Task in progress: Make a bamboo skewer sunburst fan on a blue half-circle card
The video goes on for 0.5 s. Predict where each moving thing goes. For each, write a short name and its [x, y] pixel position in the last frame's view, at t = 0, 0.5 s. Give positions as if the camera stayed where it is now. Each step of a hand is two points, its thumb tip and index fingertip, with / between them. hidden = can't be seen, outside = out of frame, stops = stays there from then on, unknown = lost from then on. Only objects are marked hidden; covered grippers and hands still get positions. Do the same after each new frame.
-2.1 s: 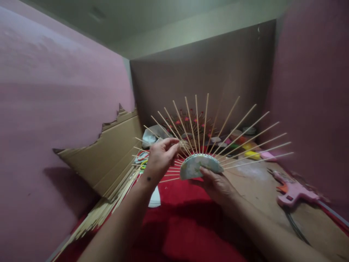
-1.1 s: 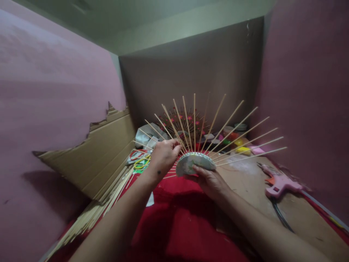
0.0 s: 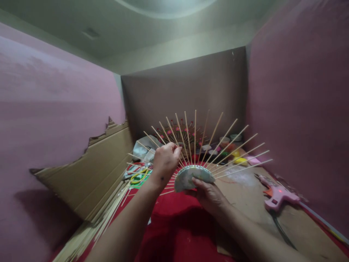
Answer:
left hand: [179, 147]/[180, 155] [189, 162]/[188, 168]

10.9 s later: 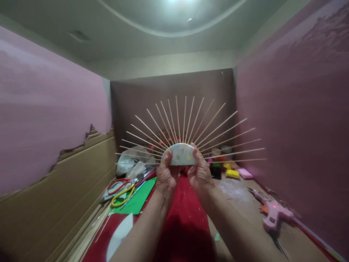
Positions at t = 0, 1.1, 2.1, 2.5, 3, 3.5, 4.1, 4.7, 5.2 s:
bamboo skewer fan with blue half-circle base: [182, 154] [182, 154] [189, 157] [187, 155] [183, 157] [198, 151] [188, 159] [202, 148] [197, 152]
right hand: [192, 150]/[192, 145] [192, 151]/[191, 150] [188, 157]/[190, 154] [197, 149]/[195, 149] [192, 151]/[191, 152] [194, 151]/[194, 149] [180, 160]/[178, 159] [203, 143]/[206, 140] [199, 148]/[201, 147]

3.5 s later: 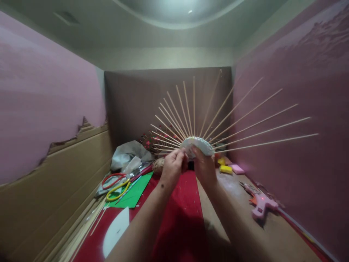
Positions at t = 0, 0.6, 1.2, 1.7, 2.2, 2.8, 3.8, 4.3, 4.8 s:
bamboo skewer fan with blue half-circle base: [196, 147] [187, 154] [200, 144] [194, 148] [188, 150] [190, 147] [188, 150] [183, 155] [185, 165]
left hand: [186, 151]/[186, 163] [180, 147]/[180, 154] [202, 175]/[198, 185] [183, 151]/[182, 157] [177, 150]/[177, 153] [181, 155]/[181, 153] [174, 148]/[176, 154] [172, 155]/[173, 165] [173, 164]/[172, 162]
right hand: [192, 146]/[192, 145] [178, 154]/[177, 154] [202, 138]/[204, 136] [197, 144]/[199, 143] [198, 146]/[199, 144] [201, 145]/[202, 143] [195, 145]/[195, 145] [191, 148]/[190, 148] [197, 156]/[191, 153]

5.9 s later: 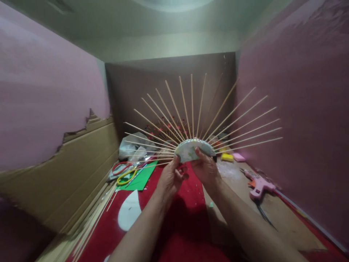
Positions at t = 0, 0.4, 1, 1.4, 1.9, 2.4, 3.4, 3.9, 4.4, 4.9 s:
bamboo skewer fan with blue half-circle base: [194, 150] [192, 150] [183, 160] [185, 161] [184, 158] [183, 160] [184, 157] [181, 157] [180, 167] [179, 184]
left hand: [182, 157]/[185, 160] [185, 156]/[184, 161] [181, 160]/[179, 160] [181, 160]/[177, 163] [186, 160]/[178, 156] [188, 162]/[178, 157] [174, 155]/[173, 159] [175, 157]/[173, 161] [174, 167]/[172, 170] unknown
right hand: [196, 147]/[197, 144] [188, 154]/[188, 147] [174, 169]/[175, 161] [175, 167]/[171, 167] [178, 162]/[176, 148] [176, 164]/[174, 155] [193, 151]/[192, 152] [190, 155]/[189, 153] [192, 161]/[187, 161] [195, 181]/[193, 180]

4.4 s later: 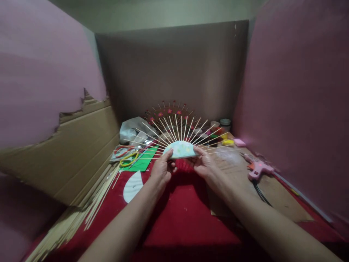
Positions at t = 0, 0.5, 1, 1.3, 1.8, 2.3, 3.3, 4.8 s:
bamboo skewer fan with blue half-circle base: [181, 150] [179, 166] [197, 166] [201, 164] [205, 176] [202, 184] [202, 184] [197, 182]
right hand: [192, 145]/[188, 145] [195, 162]/[194, 162] [218, 171]/[215, 167] [232, 169]/[228, 162] [252, 173]/[245, 170] [230, 167]/[223, 167] [185, 168]/[184, 156] [197, 192]/[187, 183]

